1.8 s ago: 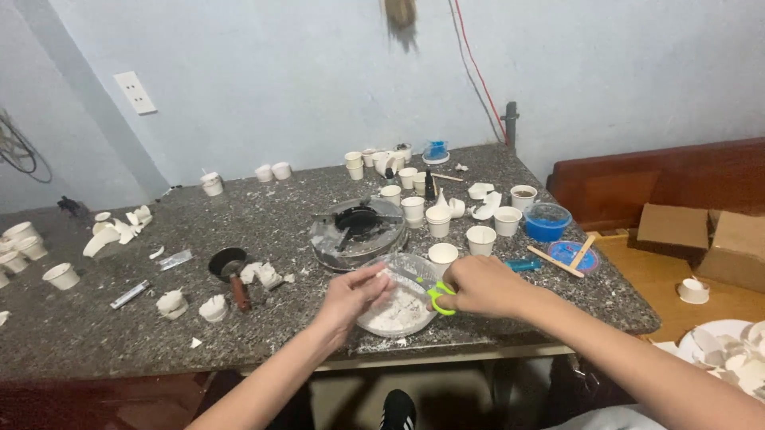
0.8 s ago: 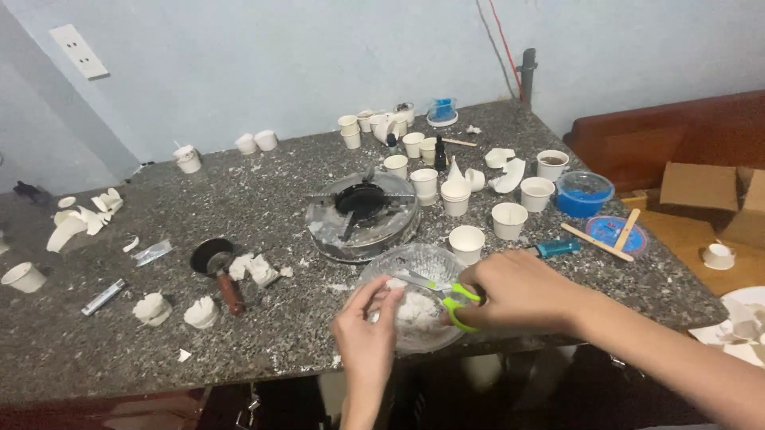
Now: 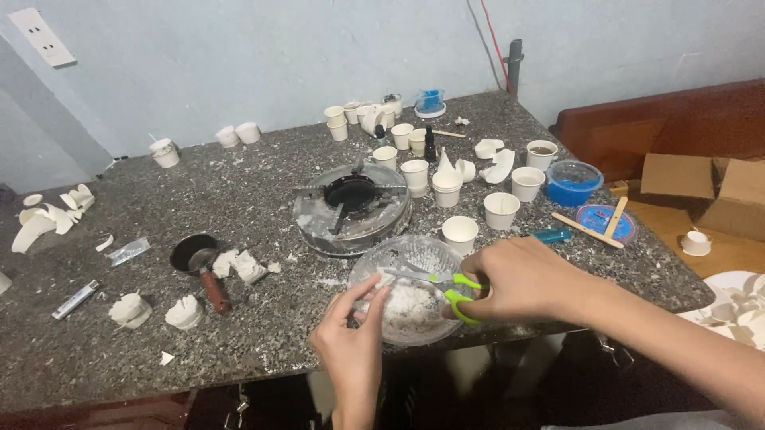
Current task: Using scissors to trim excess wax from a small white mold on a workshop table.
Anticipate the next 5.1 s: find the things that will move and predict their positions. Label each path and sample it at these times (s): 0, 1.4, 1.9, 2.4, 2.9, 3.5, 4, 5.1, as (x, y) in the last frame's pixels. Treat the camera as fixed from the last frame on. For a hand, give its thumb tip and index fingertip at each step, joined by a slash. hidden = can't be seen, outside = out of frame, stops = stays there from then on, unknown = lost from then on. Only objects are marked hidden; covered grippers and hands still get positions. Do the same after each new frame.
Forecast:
green-handled scissors: (440, 283) (443, 284) (440, 287) (435, 292) (445, 283) (433, 293) (437, 287) (429, 294)
right hand: (446, 313)/(495, 300) (457, 305)/(498, 306) (443, 314)/(501, 295) (453, 318)/(496, 303) (463, 295)/(503, 293) (453, 314)/(496, 307) (442, 309)/(499, 299) (436, 319)/(493, 301)

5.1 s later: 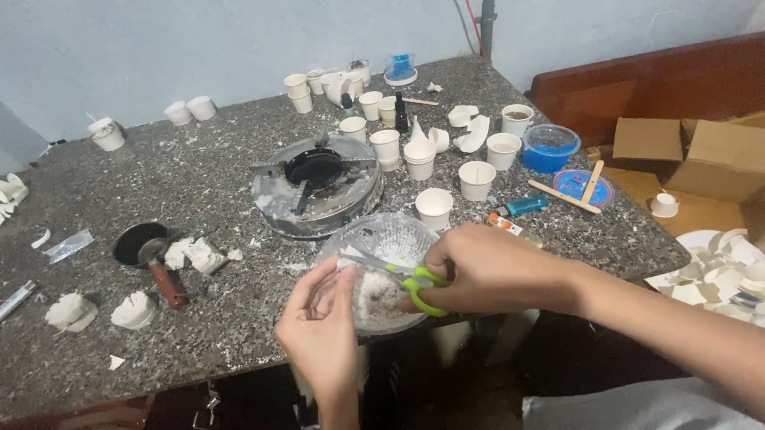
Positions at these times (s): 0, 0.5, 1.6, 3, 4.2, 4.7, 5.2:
right hand: (408, 300)/(469, 277) (432, 280)/(472, 283) (428, 293)/(475, 280) (416, 274)/(450, 268) (413, 312)/(467, 282) (415, 304)/(467, 277) (415, 306)/(465, 291)

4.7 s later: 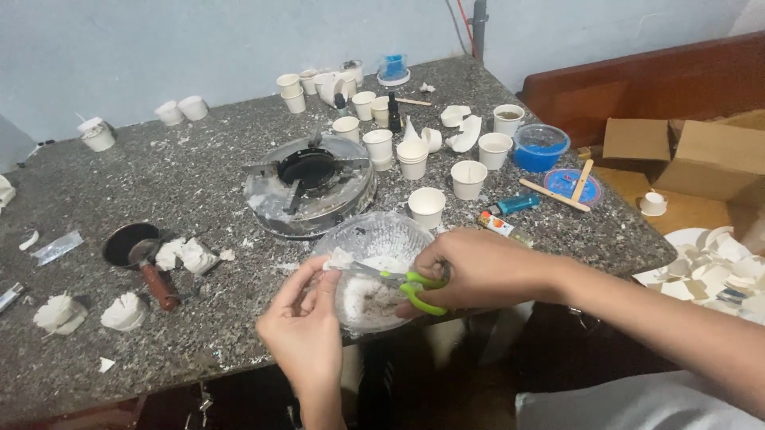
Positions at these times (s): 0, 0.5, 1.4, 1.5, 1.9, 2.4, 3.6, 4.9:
green-handled scissors: (396, 279) (392, 280) (395, 271) (396, 271) (393, 276) (396, 278) (422, 256) (397, 248)
small white wax piece: (338, 259) (336, 262) (341, 257) (342, 256) (340, 257) (338, 260) (322, 256) (341, 225)
left hand: (338, 273)/(328, 257) (334, 276)/(322, 261) (342, 271)/(325, 259) (344, 270)/(326, 259) (344, 270)/(326, 262) (343, 273)/(324, 266) (319, 266)/(312, 259) (329, 235)/(331, 221)
right hand: (409, 301)/(460, 274) (408, 304)/(457, 288) (402, 309)/(460, 291) (405, 308)/(464, 283) (407, 303)/(464, 277) (408, 309)/(463, 291) (442, 271)/(460, 274) (398, 282)/(440, 274)

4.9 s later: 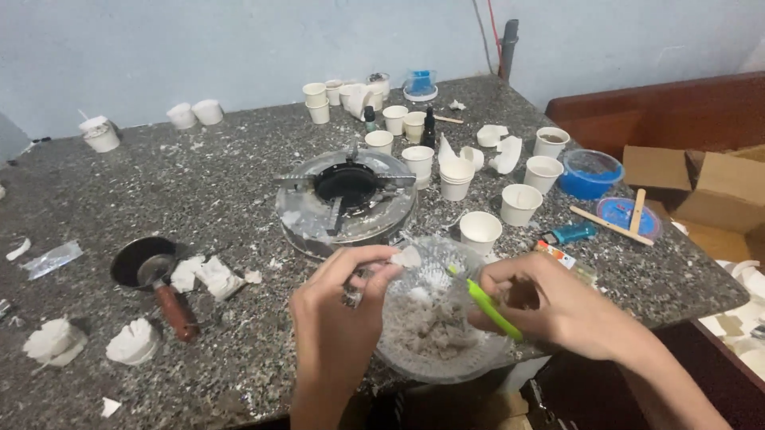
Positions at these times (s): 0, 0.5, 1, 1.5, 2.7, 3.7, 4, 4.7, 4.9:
green-handled scissors: (466, 285) (461, 287) (471, 284) (454, 290) (461, 289) (452, 299) (453, 296) (458, 289) (452, 293)
small white wax piece: (406, 257) (410, 250) (389, 256) (396, 253) (399, 253) (395, 253) (393, 253) (397, 249) (398, 248)
left hand: (392, 268)/(394, 252) (402, 265)/(394, 245) (380, 265)/(377, 255) (391, 262)/(386, 252) (392, 261)/(389, 250) (384, 262)/(383, 249) (384, 263)/(381, 249) (385, 258)/(385, 244) (388, 255)/(386, 244)
right hand: (468, 325)/(525, 319) (463, 314)/(531, 316) (479, 323)/(517, 344) (475, 320)/(524, 331) (476, 324)/(539, 329) (445, 346)/(515, 342) (468, 332)/(526, 341) (453, 341)/(507, 339) (449, 345)/(500, 344)

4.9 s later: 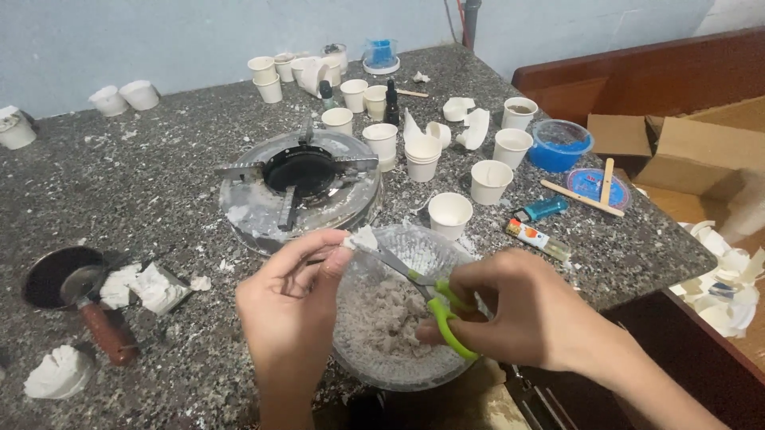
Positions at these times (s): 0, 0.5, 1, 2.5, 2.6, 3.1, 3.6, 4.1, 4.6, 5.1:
green-handled scissors: (424, 284) (428, 284) (435, 269) (429, 286) (430, 284) (437, 272) (431, 276) (430, 278) (436, 268) (428, 277)
left hand: (349, 250)/(348, 235) (348, 254)/(345, 241) (343, 251)/(340, 237) (352, 262)/(340, 254) (350, 261)/(336, 249) (354, 256)/(341, 246) (358, 252)/(349, 237) (368, 258)/(354, 242) (351, 248)/(342, 240) (360, 261)/(350, 254)
right hand: (423, 342)/(477, 337) (444, 312)/(507, 335) (461, 298)/(500, 311) (461, 318)/(500, 344) (442, 320)/(509, 331) (457, 298)/(465, 328) (443, 309)/(471, 327) (433, 325)/(466, 323) (458, 287)/(504, 301) (456, 303)/(497, 311)

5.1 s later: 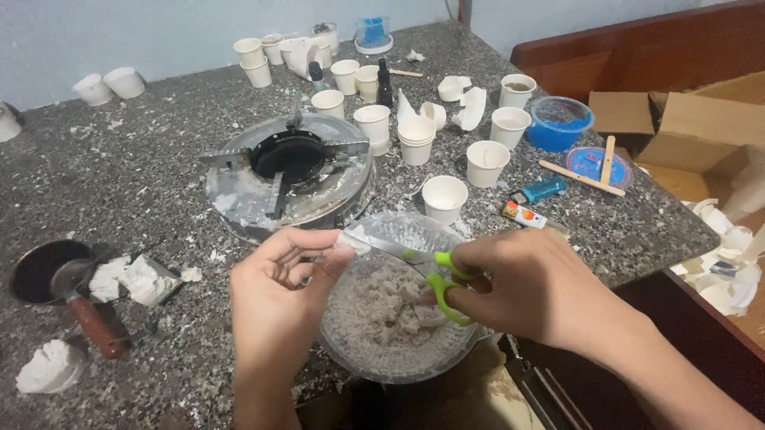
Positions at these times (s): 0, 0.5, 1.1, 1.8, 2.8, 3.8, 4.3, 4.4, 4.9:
green-handled scissors: (423, 263) (434, 263) (417, 281) (435, 257) (425, 271) (437, 262) (421, 272) stops
left hand: (351, 248)/(341, 242) (343, 251)/(335, 242) (343, 251)/(332, 240) (343, 249)/(333, 236) (353, 246)/(344, 236) (334, 249)/(327, 234) (353, 248)/(339, 232) (356, 251)/(341, 241) (359, 241)/(345, 239)
right hand: (451, 289)/(494, 297) (457, 294)/(504, 310) (415, 335)/(477, 330) (460, 278)/(510, 305) (420, 329)/(487, 321) (448, 305)/(475, 324) (417, 327)/(489, 317) (415, 328)/(487, 321) (416, 324)/(487, 315)

